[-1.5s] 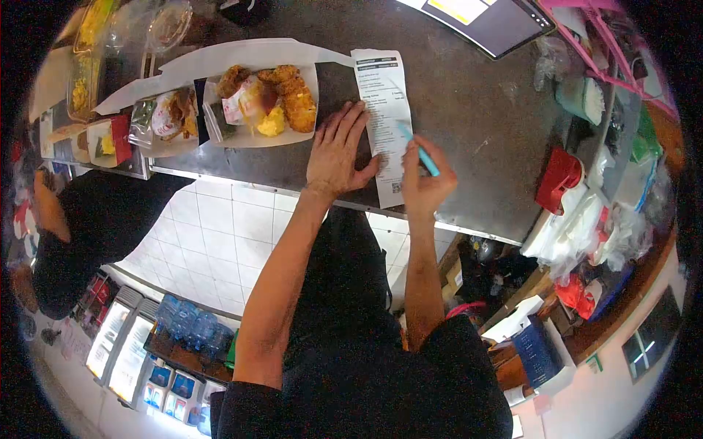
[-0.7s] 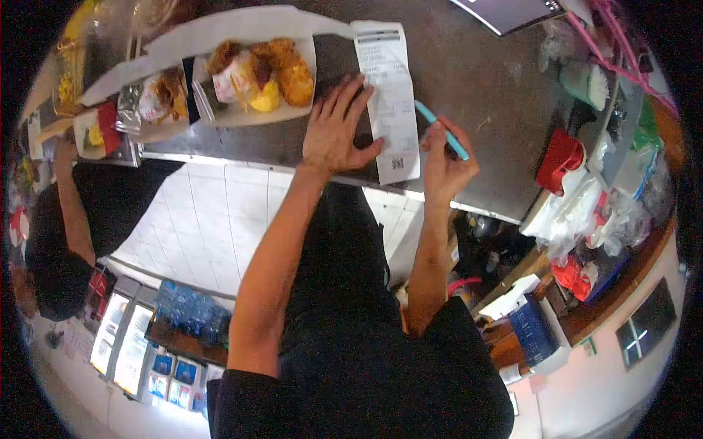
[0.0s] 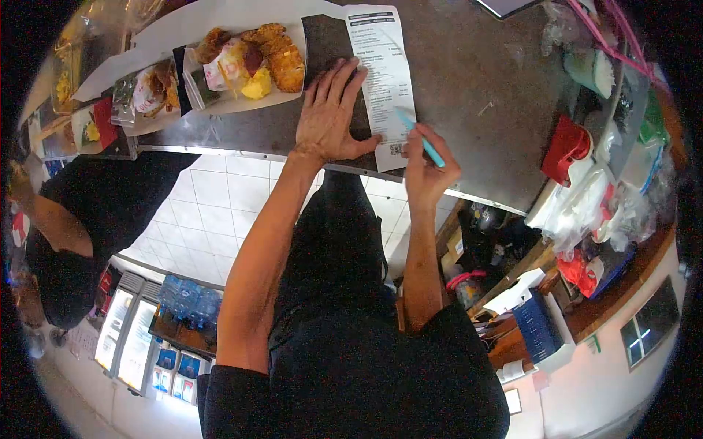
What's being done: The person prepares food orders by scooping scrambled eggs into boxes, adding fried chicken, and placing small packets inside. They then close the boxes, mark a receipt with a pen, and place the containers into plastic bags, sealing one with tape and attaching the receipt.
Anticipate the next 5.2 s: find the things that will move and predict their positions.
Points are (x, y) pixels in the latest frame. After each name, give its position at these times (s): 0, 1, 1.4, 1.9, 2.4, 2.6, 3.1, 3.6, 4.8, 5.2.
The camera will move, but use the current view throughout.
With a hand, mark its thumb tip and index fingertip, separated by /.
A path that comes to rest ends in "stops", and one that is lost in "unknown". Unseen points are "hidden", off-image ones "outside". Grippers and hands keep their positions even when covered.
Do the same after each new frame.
light blue pen: (421, 137) (506, 41) stops
long white receipt: (384, 86) (434, 68) (430, 92) (433, 85) stops
orange Mang Katsu food box: (245, 67) (245, 67) (277, 81) (323, 110) (328, 114) (326, 110) (326, 110) (323, 110) (327, 121) (324, 118)
left hand: (378, 136)/(365, 71) (272, 156)/(253, 137) (226, 123)/(233, 117) (251, 128)/(235, 111) (246, 130)/(237, 112) (258, 124)/(247, 102) (271, 127)/(267, 118) (260, 118)/(273, 106) (287, 156)/(295, 91) (302, 162)/(301, 123)
right hand: (409, 139)/(411, 130) (401, 115)/(417, 93) (343, 102)/(348, 87) (421, 107)/(449, 86) (404, 140)/(414, 117) (397, 135)/(409, 116) (391, 129)/(408, 113) (382, 102)/(389, 107) (366, 165)/(356, 115) (366, 168)/(369, 136)

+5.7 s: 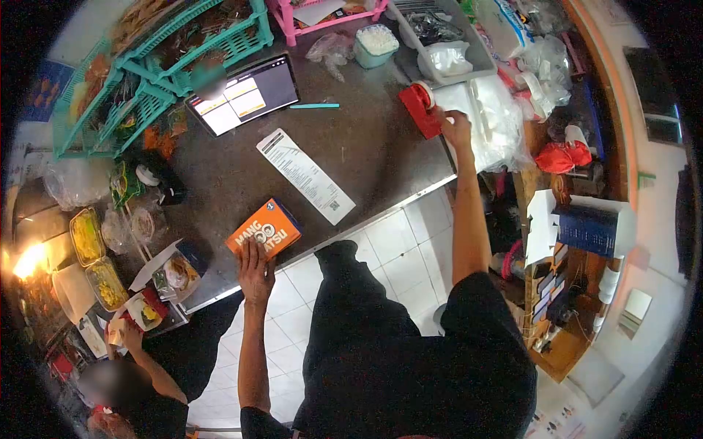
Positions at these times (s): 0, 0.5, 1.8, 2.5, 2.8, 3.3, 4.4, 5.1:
orange Mang Katsu food box: (176, 274) (176, 274) (176, 274) (177, 277) (184, 273) (252, 234) stops
left hand: (270, 259)/(261, 242) (271, 259)/(260, 244) (245, 266)/(233, 259) (175, 299)/(182, 302) (182, 297)/(192, 303) (244, 274)/(250, 278) (223, 260)/(225, 254) (232, 267)/(225, 264)
right hand: (440, 110)/(447, 109) (447, 133)/(448, 137) (283, 238)/(291, 231) (184, 268)/(188, 259) (197, 256)/(196, 250) (277, 214)/(272, 203) (278, 206)/(284, 200) (284, 202)/(270, 189)

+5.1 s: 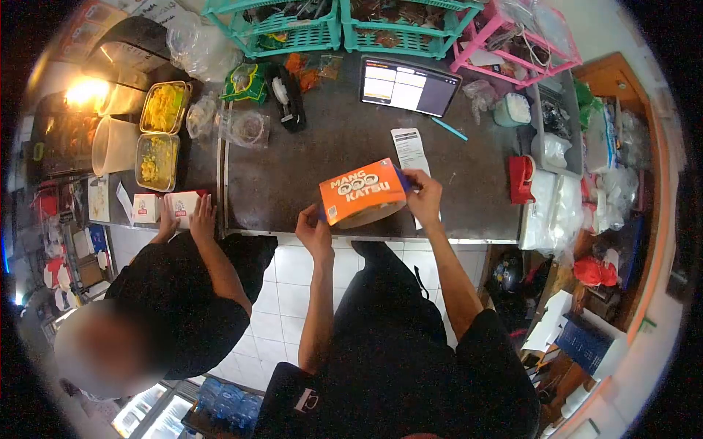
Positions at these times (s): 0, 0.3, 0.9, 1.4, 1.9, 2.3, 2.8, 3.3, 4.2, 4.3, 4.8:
left hand: (326, 213)/(320, 207) (334, 213)/(327, 205) (336, 207)/(328, 198) (356, 224)/(333, 181) (353, 222)/(355, 202) (366, 218)/(369, 201) (368, 217)/(372, 201) (366, 219)/(370, 200) (370, 223)/(370, 204) (376, 238)/(375, 224) (551, 279)/(552, 267)
right hand: (407, 187)/(404, 170) (405, 188)/(400, 171) (391, 179)/(393, 173) (389, 205)/(371, 173) (394, 208)/(385, 193) (503, 196)/(505, 193) (543, 199)/(541, 198) (472, 212)/(472, 213) (415, 225)/(428, 216) (502, 243)/(509, 238) (571, 235)/(574, 232)

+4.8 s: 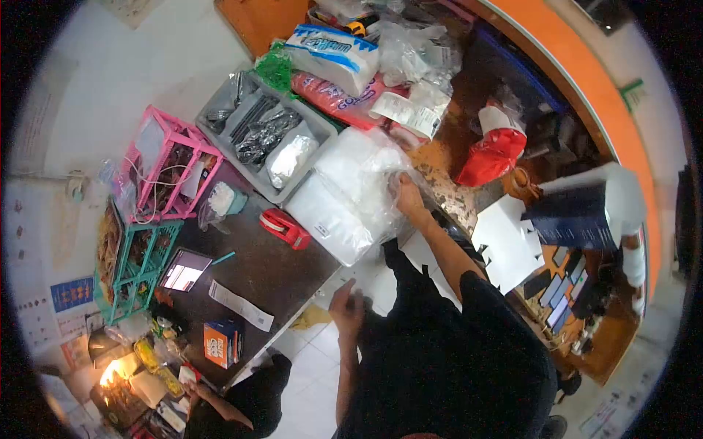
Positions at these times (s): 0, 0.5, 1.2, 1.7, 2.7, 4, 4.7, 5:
clear plastic bag: (379, 187) (404, 202) (417, 222) (430, 198) (318, 281) (436, 209) (457, 249) (459, 234)
left hand: (362, 294)/(354, 282) (387, 207)/(389, 197) (423, 234)/(426, 210) (391, 210)/(379, 186) (285, 313)/(285, 300) (366, 225)/(363, 222) (370, 235)/(369, 238) (396, 231)/(393, 225)
right hand: (391, 189)/(393, 181) (409, 209)/(395, 195) (394, 224)/(395, 221) (484, 247)/(483, 247) (374, 226)/(375, 215) (488, 221)/(493, 203) (513, 247)/(511, 236) (506, 226)/(504, 220)

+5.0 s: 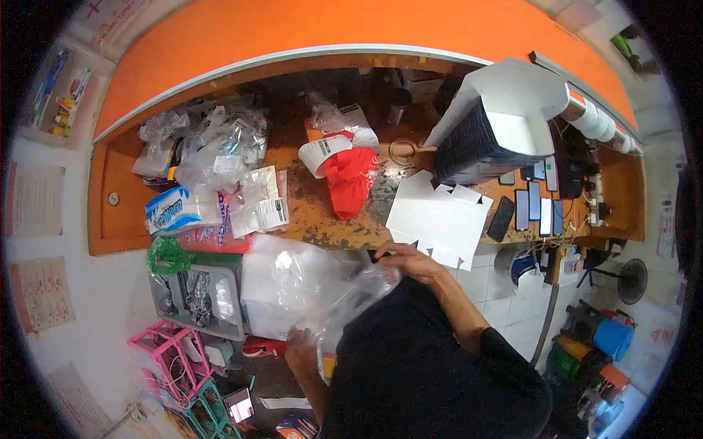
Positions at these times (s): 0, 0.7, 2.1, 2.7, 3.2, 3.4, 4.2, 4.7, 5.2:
clear plastic bag: (346, 304) (329, 292) (309, 293) (297, 325) (319, 266) (325, 238) (329, 223) (331, 224) (339, 250)
red plastic bag with receipt attached: (347, 176) (343, 167) (346, 173) (346, 173) (346, 173) (346, 173) (356, 173) (356, 174) (362, 179)
left hand: (301, 336)/(299, 329) (290, 324)/(291, 318) (297, 340)/(293, 336) (259, 362)/(257, 361) (318, 238)/(315, 228) (304, 186)/(289, 173) (327, 190)/(327, 186) (329, 191)/(328, 188) (334, 221)/(334, 212)
right hand: (385, 262)/(379, 258) (371, 150)/(366, 145) (307, 248)/(302, 242) (331, 248)/(332, 243) (364, 207)/(366, 197) (360, 174)/(379, 150) (367, 170)/(365, 162) (367, 171)/(365, 163) (380, 167)/(372, 153)

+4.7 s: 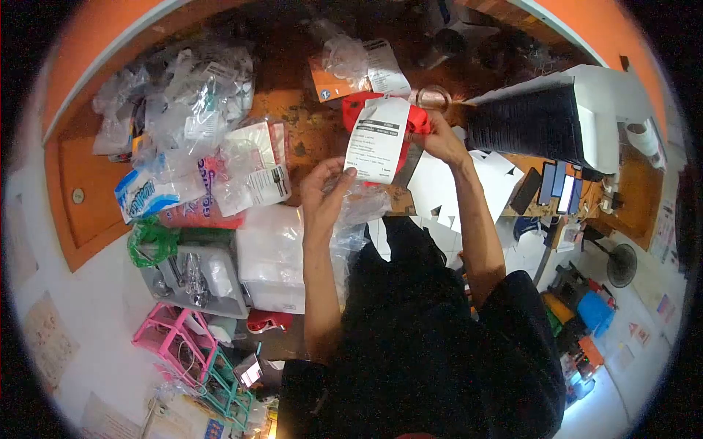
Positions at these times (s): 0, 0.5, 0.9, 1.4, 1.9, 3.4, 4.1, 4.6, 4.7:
clear plastic bag: (357, 217) (388, 291) (421, 348) (412, 373) (461, 377) (328, 343) (310, 346) (302, 349) (327, 263)
red plastic bag with receipt attached: (381, 134) (414, 174) (496, 269) (511, 313) (571, 354) hidden hidden hidden hidden
left hand: (353, 171)/(350, 163) (384, 257)/(382, 241) (430, 343)/(420, 334) (426, 357)/(417, 353) (454, 392)/(449, 335) (311, 350)/(299, 337) (304, 350)/(268, 336) (305, 347)/(281, 340) (324, 347)/(299, 342)
right hand: (401, 138)/(398, 125) (444, 161)/(436, 138) (566, 285)/(584, 271) (560, 299)/(578, 304) (603, 357)/(612, 350) unknown

